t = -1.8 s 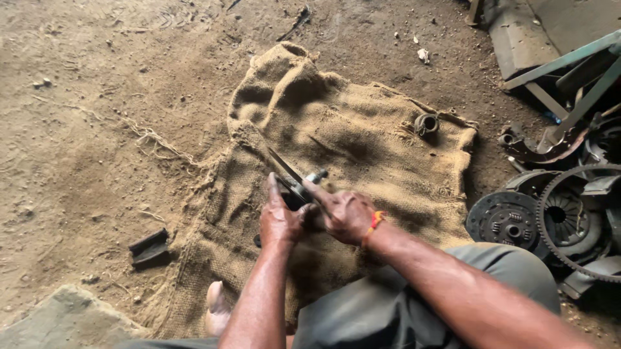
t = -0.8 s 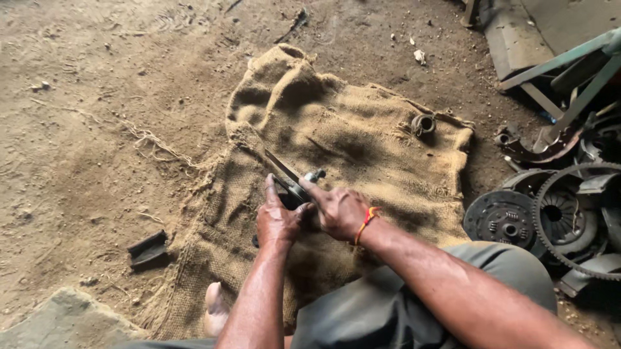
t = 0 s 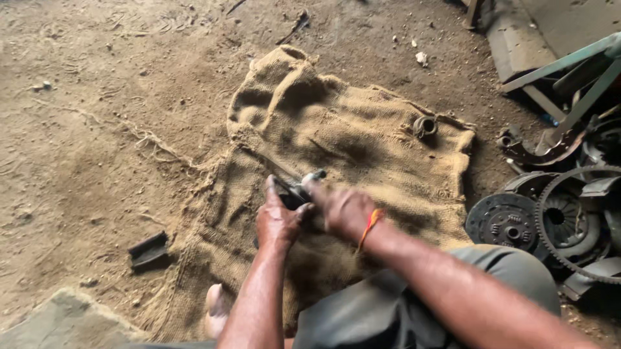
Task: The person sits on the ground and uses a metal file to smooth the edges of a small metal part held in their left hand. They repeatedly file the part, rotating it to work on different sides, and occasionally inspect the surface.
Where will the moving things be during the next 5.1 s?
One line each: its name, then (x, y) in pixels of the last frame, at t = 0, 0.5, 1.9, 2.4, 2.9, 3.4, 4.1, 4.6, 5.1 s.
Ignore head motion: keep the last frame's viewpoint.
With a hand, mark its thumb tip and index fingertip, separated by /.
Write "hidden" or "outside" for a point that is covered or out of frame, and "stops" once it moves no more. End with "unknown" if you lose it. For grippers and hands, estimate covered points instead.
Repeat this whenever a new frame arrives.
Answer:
flat metal file blade: (288, 174) (309, 181) (304, 173) (310, 171) (331, 153) (320, 162) (303, 162) (306, 168) (298, 180)
flanged metal cylinder part with pushrod: (295, 195) (300, 196) (299, 197) (300, 196) (289, 190) (275, 194) (295, 195) stops
left hand: (312, 208)/(266, 176) (318, 208)/(270, 172) (313, 211)/(276, 182) (314, 210)/(276, 180) (303, 198)/(284, 180) (283, 206)/(258, 179) (311, 205)/(288, 184) (307, 208)/(282, 189) (309, 207)/(282, 191)
right hand: (331, 203)/(311, 181) (328, 208)/(317, 176) (330, 207)/(322, 181) (324, 206)/(315, 180) (337, 184)/(338, 154) (333, 195)/(335, 162) (320, 196)/(316, 166) (325, 201)/(317, 173) (321, 203)/(313, 177)

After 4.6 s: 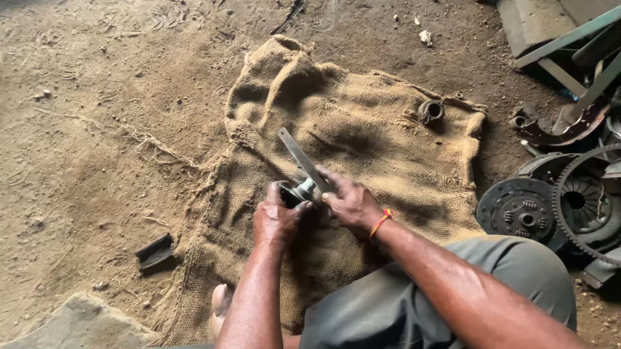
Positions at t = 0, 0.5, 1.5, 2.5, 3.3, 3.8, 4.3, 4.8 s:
flat metal file blade: (307, 165) (299, 178) (292, 171) (302, 143) (311, 155) (304, 165) (304, 150) (303, 165)
left hand: (310, 206)/(284, 188) (312, 205)/(284, 190) (307, 200)/(285, 191) (303, 201)/(277, 193) (312, 199)/(259, 175) (319, 204)/(260, 177) (318, 207)/(259, 179) (321, 206)/(262, 175)
right hand: (327, 198)/(318, 169) (323, 201)/(314, 174) (323, 200)/(312, 170) (325, 191)/(319, 165) (333, 189)/(327, 162) (331, 186)/(333, 185) (331, 184)/(332, 183) (328, 189)/(328, 179)

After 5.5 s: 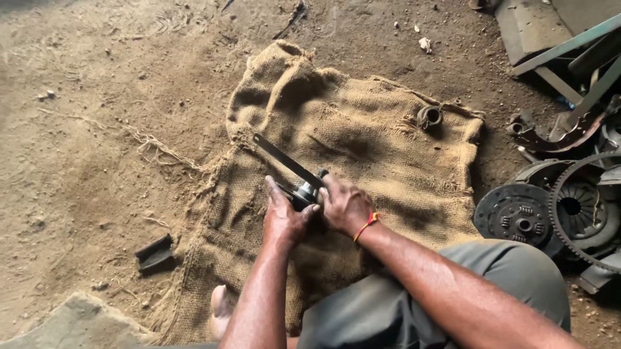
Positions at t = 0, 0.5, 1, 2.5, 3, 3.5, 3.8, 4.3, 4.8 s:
flat metal file blade: (292, 165) (297, 155) (293, 166) (307, 150) (301, 168) (293, 173) (300, 155) (297, 158) (297, 181)
right hand: (322, 192)/(326, 185) (325, 180)/(328, 179) (324, 199)/(326, 188) (332, 181)/(331, 183) (326, 194)/(330, 191) (322, 198)/(324, 188) (325, 183)/(328, 180) (326, 192)/(327, 184) (326, 199)/(330, 196)

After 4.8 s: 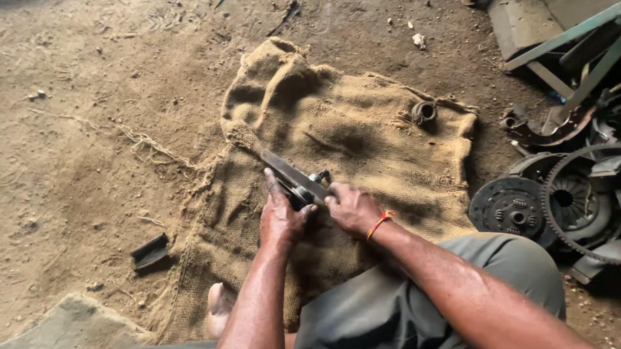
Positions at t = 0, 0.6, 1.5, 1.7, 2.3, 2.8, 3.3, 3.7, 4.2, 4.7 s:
flat metal file blade: (298, 177) (303, 168) (307, 159) (307, 156) (293, 169) (289, 168) (322, 136) (315, 146) (301, 156) (294, 164)
left hand: (311, 211)/(262, 169) (313, 212)/(261, 172) (317, 209)/(264, 169) (317, 206)/(264, 167) (314, 199)/(256, 169) (311, 201)/(258, 173) (311, 198)/(279, 183) (310, 196)/(275, 179) stops
right hand: (328, 196)/(331, 193) (328, 191)/(332, 189) (330, 176)/(335, 174) (330, 180)/(332, 173) (323, 186)/(325, 177) (322, 188)/(324, 179) (340, 174)/(338, 150) (331, 183)/(323, 159) (325, 185)/(318, 167) (322, 193)/(316, 172)

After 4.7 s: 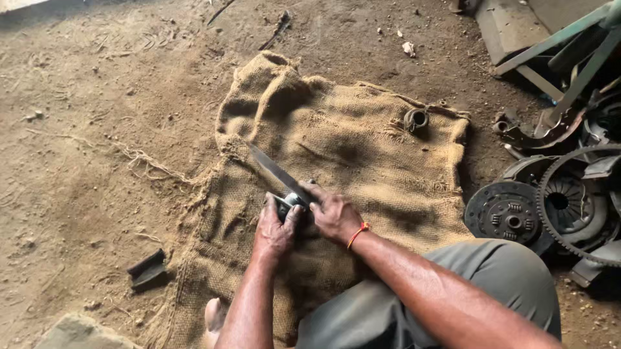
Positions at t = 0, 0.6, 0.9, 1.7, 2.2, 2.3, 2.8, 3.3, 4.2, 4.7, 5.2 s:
flat metal file blade: (284, 177) (288, 174) (298, 163) (281, 180) (298, 153) (280, 174) (322, 137) (323, 154) stops
flanged metal cylinder part with pushrod: (288, 204) (288, 201) (288, 200) (287, 204) (287, 201) (286, 202) (287, 202) (305, 212) (290, 213) (289, 208) (293, 196)
left hand: (299, 208)/(265, 191) (298, 208)/(267, 190) (295, 209)/(266, 192) (298, 209)/(267, 191) (296, 211)/(264, 192) (296, 211)/(264, 192) (292, 211)/(267, 191) (314, 241)/(303, 182) (309, 227)/(292, 185) (308, 223)/(284, 186) (276, 182)/(285, 190)
right hand: (314, 204)/(308, 183) (318, 199)/(313, 178) (317, 203)/(310, 182) (316, 201)/(307, 185) (322, 188)/(316, 162) (318, 196)/(306, 170) (337, 181)/(337, 156) (327, 221)/(321, 209) (313, 221)/(316, 215) (310, 221)/(315, 212) (295, 209)/(301, 222)

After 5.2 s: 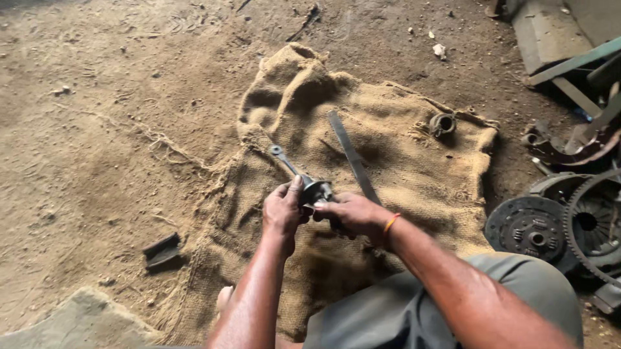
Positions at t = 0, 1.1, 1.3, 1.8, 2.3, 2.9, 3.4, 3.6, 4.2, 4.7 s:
left hand: (298, 176)/(305, 185) (314, 178)/(304, 191) (317, 184)/(308, 192) (316, 186)/(309, 193) (296, 189)/(298, 180) (287, 201)/(292, 181) (297, 194)/(302, 190) (298, 193)/(303, 191) (291, 194)/(297, 188) (292, 194)/(295, 185)
right hand: (315, 205)/(320, 219) (327, 199)/(323, 201) (324, 210)/(327, 213) (323, 212)/(327, 215) (333, 198)/(333, 194) (337, 198)/(334, 196) (326, 198)/(329, 210) (327, 200)/(328, 212) (331, 198)/(332, 212) (332, 203)/(334, 214)

